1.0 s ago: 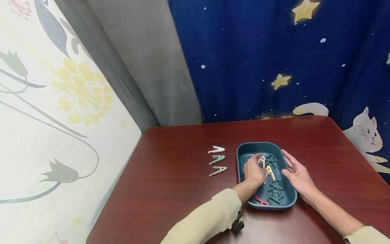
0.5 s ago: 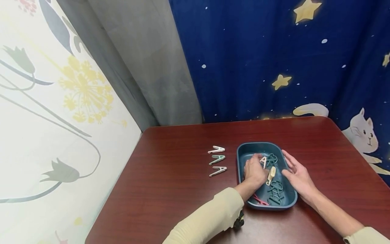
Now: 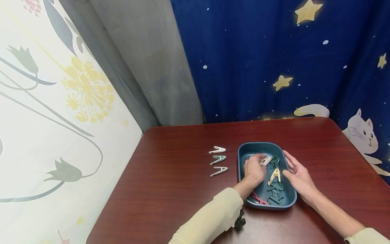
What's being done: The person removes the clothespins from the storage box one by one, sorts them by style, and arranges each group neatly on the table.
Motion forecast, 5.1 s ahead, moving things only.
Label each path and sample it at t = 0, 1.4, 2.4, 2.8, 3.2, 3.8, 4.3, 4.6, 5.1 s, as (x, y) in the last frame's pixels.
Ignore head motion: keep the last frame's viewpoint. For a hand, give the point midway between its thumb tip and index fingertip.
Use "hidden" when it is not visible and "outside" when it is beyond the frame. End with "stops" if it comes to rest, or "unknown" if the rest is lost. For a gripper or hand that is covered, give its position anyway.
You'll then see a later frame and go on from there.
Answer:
off-white clothespin: (266, 161) (268, 141) (231, 150) (224, 161) (222, 175) (222, 181) stops
left hand: (262, 161) (259, 142) (220, 152) (213, 163) (211, 176) (211, 184) (211, 186) stops

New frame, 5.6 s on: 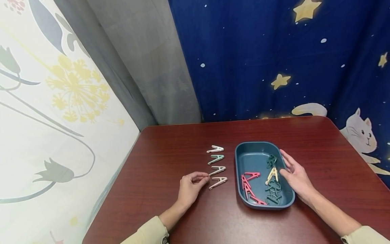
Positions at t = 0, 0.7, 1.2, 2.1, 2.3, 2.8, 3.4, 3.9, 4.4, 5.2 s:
left hand: (206, 178) (211, 145) (228, 138) (261, 154) (266, 159) (272, 169) (275, 173) (277, 173) (279, 174) (282, 177)

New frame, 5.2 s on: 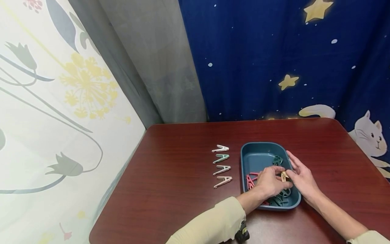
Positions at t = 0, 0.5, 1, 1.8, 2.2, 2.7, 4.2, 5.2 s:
pale yellow clothespin: (283, 177) (283, 175) (282, 171) (285, 168) (284, 166) (277, 165) (259, 138) (227, 126)
left hand: (287, 178) (288, 177) (282, 172) (286, 169) (283, 167) (282, 165) (252, 136) (219, 126)

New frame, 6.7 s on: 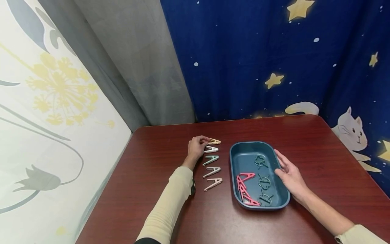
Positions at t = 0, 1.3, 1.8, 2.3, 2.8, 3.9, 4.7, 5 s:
left hand: (205, 141) (201, 142) (201, 119) (236, 123) (260, 142) (262, 161) (265, 160) (268, 161)

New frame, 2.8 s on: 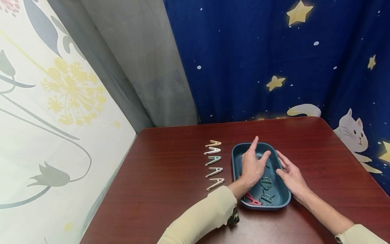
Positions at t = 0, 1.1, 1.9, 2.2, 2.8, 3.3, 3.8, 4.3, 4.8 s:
dark green round clip: hidden (265, 163) (268, 162) (269, 162) (270, 163) (250, 141) (213, 133) (202, 144) (200, 148)
left hand: (261, 143) (264, 161) (266, 160) (269, 161) (268, 163) (246, 141) (207, 131) (195, 144) (194, 148)

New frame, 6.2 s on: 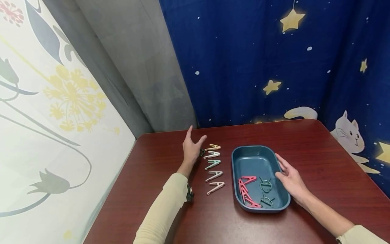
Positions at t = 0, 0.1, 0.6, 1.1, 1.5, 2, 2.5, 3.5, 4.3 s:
dark green round clip: (266, 186) (266, 186) (266, 186) (266, 186) (266, 186) (266, 186) (265, 185) (269, 177) (248, 146)
left hand: (196, 131) (200, 128) (239, 133) (267, 157) (270, 169) (269, 181) (269, 183) (269, 178) (248, 147)

